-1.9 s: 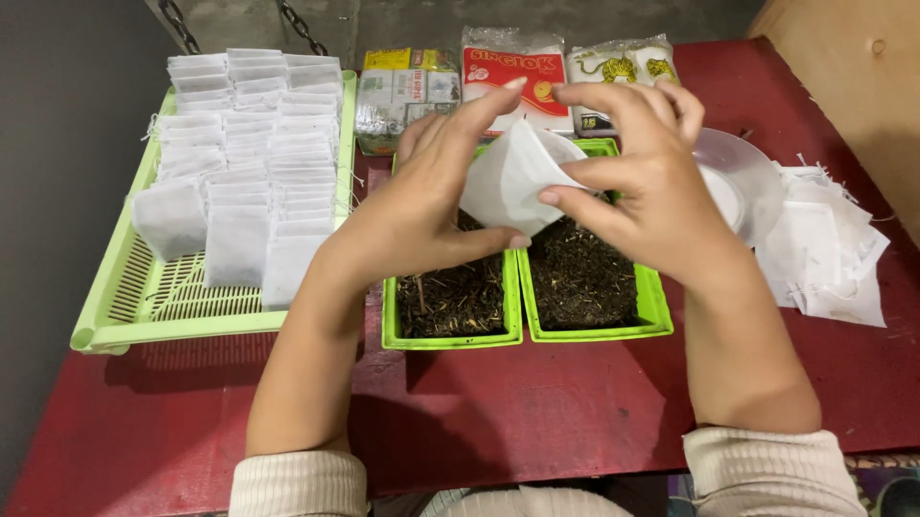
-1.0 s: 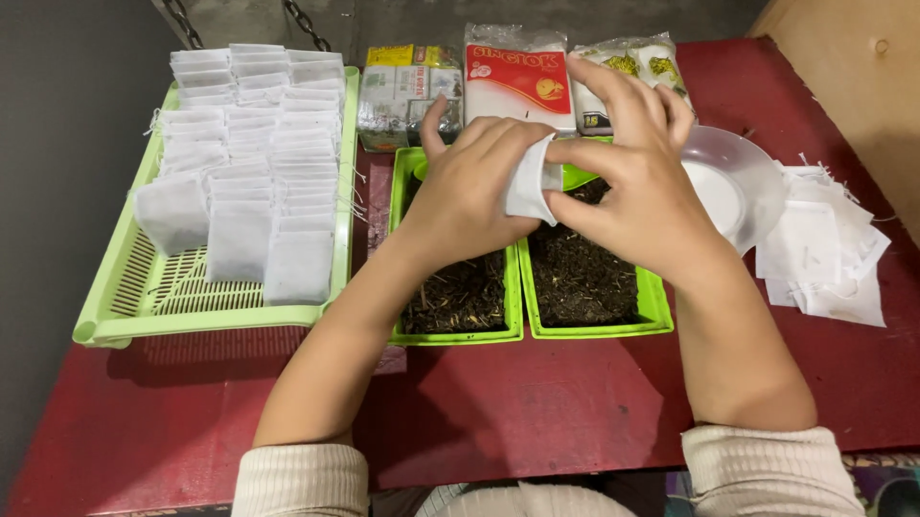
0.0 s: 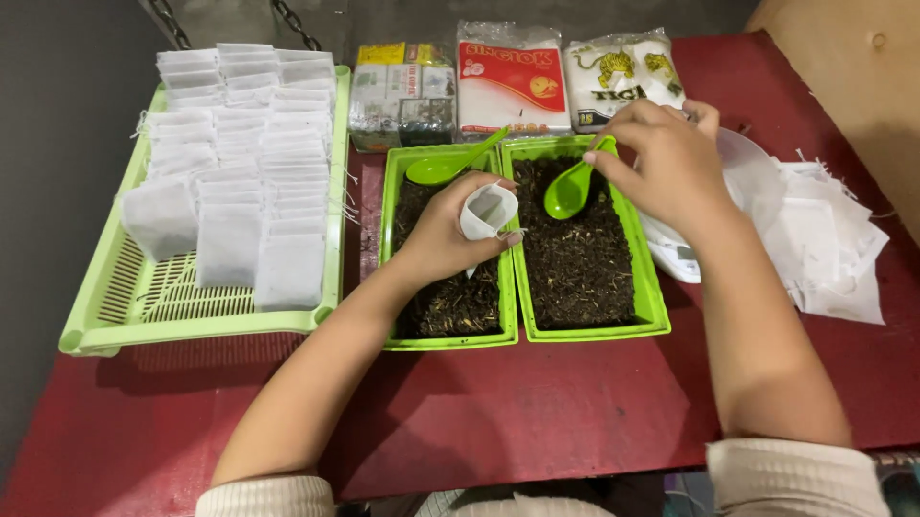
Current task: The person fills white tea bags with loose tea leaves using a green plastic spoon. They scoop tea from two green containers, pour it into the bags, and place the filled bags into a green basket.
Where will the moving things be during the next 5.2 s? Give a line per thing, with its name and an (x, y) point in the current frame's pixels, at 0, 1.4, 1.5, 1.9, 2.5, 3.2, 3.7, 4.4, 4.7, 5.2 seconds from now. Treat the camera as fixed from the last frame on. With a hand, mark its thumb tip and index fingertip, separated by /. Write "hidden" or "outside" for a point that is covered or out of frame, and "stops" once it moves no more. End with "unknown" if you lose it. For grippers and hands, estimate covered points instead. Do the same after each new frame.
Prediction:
green plastic spoon: (576, 181) (588, 214) (589, 218) (589, 225) (603, 206) (563, 163) (536, 185) (588, 166) (583, 178) (595, 162)
left hand: (518, 241)/(513, 186) (516, 246)/(521, 198) (516, 246)/(521, 198) (519, 246)/(523, 199) (518, 245)/(522, 200) (523, 240)/(499, 206) (522, 237)/(509, 197) stops
right hand: (595, 158)/(600, 147) (614, 191)/(629, 195) (615, 191)/(630, 196) (610, 197)/(628, 205) (639, 173)/(645, 193) (612, 119)/(615, 137) (556, 204)/(568, 182) (606, 148)/(627, 155) (604, 145)/(614, 166) (628, 124)/(627, 139)

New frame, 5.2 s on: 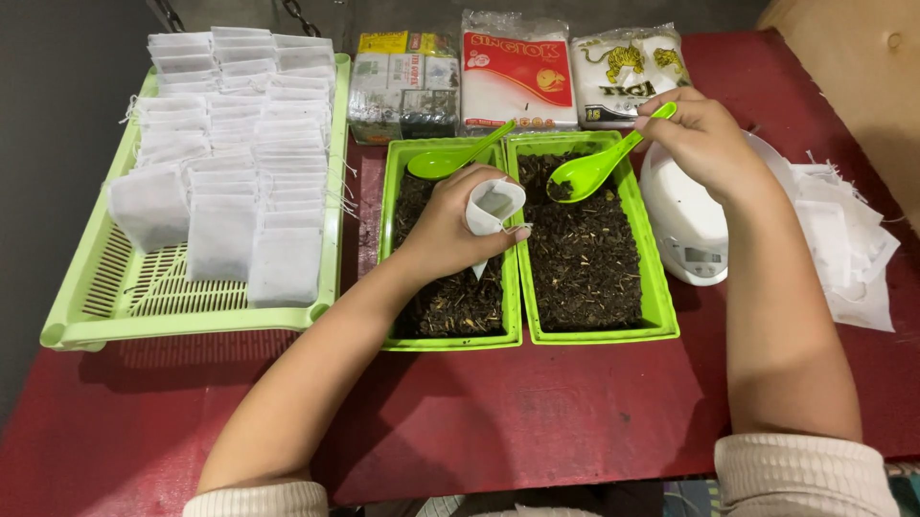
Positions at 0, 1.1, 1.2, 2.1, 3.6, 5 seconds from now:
green plastic spoon: (604, 161) (623, 109) (625, 109) (611, 151) (605, 134) (600, 150)
right hand: (639, 122)/(638, 137) (675, 92)/(682, 107) (663, 95)/(676, 100) (634, 125)/(658, 148) (644, 117)/(661, 123) (646, 108)/(639, 127)

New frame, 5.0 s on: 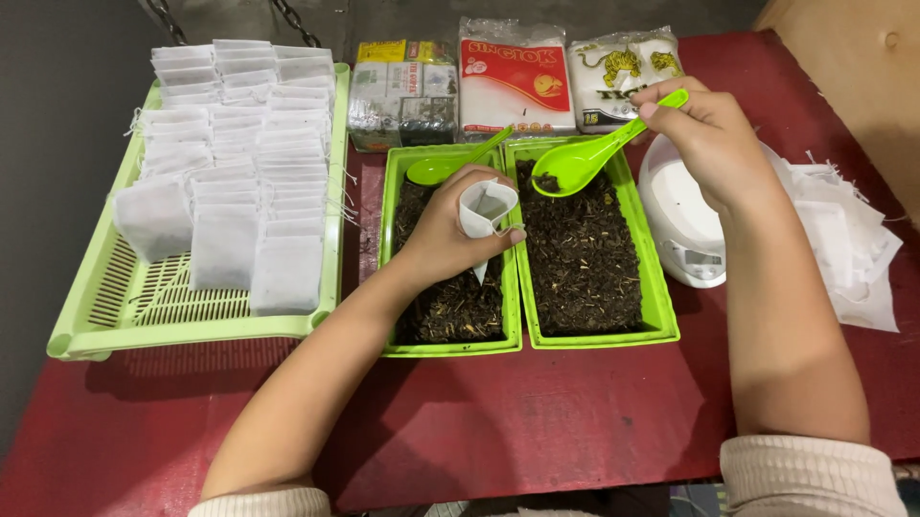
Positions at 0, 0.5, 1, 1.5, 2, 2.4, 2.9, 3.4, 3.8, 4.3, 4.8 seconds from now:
white tea bag: (487, 211) (491, 215) (474, 228) (482, 233) (506, 175) (522, 167) (524, 183) (522, 188) (488, 171) (485, 166) (509, 181)
green plastic spoon: (597, 152) (544, 163) (591, 156) (617, 152) stops
left hand: (524, 233)/(515, 191) (526, 235)/(516, 170) (478, 203)/(510, 188) (460, 191)/(523, 179) (518, 221)/(517, 200) (514, 213)/(505, 193) (510, 213)/(502, 202) (513, 211)/(508, 200) (478, 188)/(473, 171) (478, 177)/(474, 164) (511, 205)/(501, 181)
right hand: (642, 109)/(634, 129) (578, 178)/(581, 160) (626, 122)/(645, 157) (519, 260)/(512, 215) (527, 212)/(520, 187) (529, 211)/(515, 187) (522, 215)/(508, 185) (523, 221)/(511, 182) (525, 213)/(522, 193) (529, 227)/(521, 203) (538, 210)/(530, 194)

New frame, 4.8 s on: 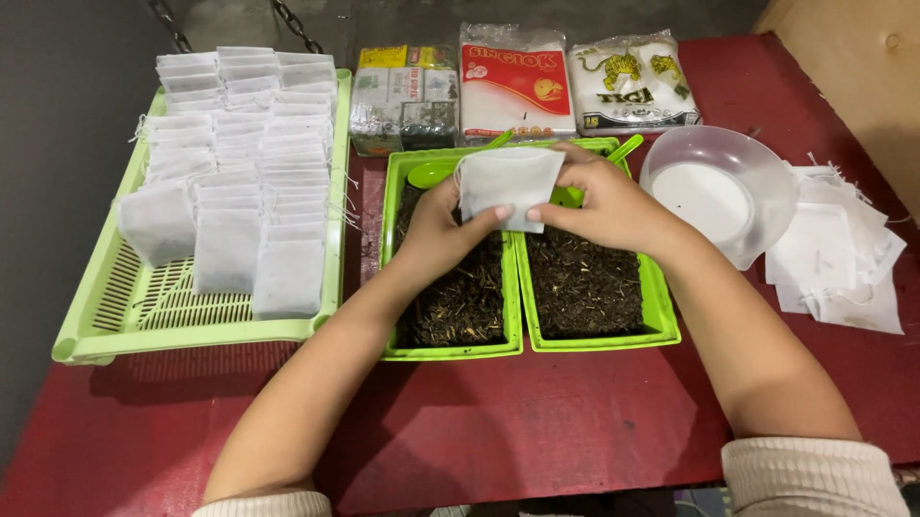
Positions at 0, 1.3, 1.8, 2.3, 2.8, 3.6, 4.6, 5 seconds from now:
white tea bag: (509, 185) (528, 203) (528, 189) (527, 185) (523, 186) (515, 194) (512, 200) (507, 206)
left hand: (511, 209)/(501, 185) (509, 219)/(504, 210) (517, 217)/(513, 201) (514, 214)/(509, 205) (515, 209)/(514, 204) (513, 216)/(501, 209) (513, 236)/(501, 221) (513, 239)/(497, 228)
right hand: (538, 214)/(530, 197) (532, 228)/(521, 189) (534, 222)/(522, 200) (530, 216)/(513, 199) (533, 218)/(514, 184) (531, 223)/(526, 177) (534, 230)/(530, 197) (524, 236)/(532, 212)

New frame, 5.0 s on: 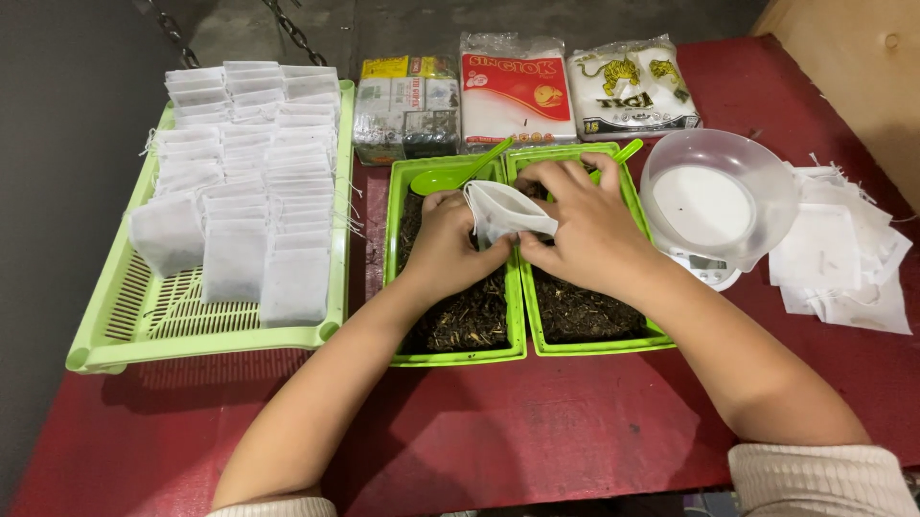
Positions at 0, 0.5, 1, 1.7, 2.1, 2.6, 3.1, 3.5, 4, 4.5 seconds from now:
white tea bag: (506, 213) (526, 204) (526, 182) (665, 139) (715, 166) (686, 180) stops
left hand: (512, 245)/(496, 234) (521, 236)/(512, 230) (505, 208)/(499, 217) (503, 208)/(499, 213) (503, 210)/(498, 219) stops
right hand: (523, 241)/(530, 217) (537, 230)/(526, 191) (553, 206)/(550, 194) (687, 157)/(695, 151) (732, 181)/(729, 171) (799, 135)/(796, 131) (799, 141)/(794, 140) (800, 142)/(795, 139) (802, 140)/(799, 137) (742, 158)/(753, 158)

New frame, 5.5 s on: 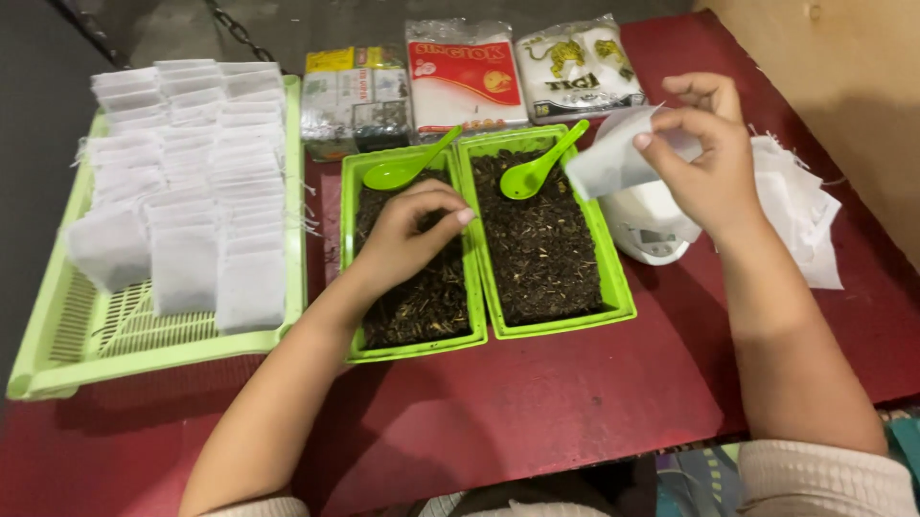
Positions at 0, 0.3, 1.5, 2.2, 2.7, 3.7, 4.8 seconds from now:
white tea bag: (614, 157) (510, 173) (161, 275) (174, 285) (165, 288) (143, 270) (161, 290)
left hand: (469, 215)/(471, 216) (468, 216)/(473, 213) (150, 299)/(143, 294) (164, 313)/(148, 287) (170, 321)/(134, 287) (153, 301)/(160, 273) (460, 270)/(455, 179)
right hand: (639, 137)/(648, 130) (531, 170)/(539, 160) (204, 252)/(219, 246) (210, 245)/(213, 235) (221, 249)/(210, 234) (209, 307)/(188, 304) (594, 196)/(585, 170)

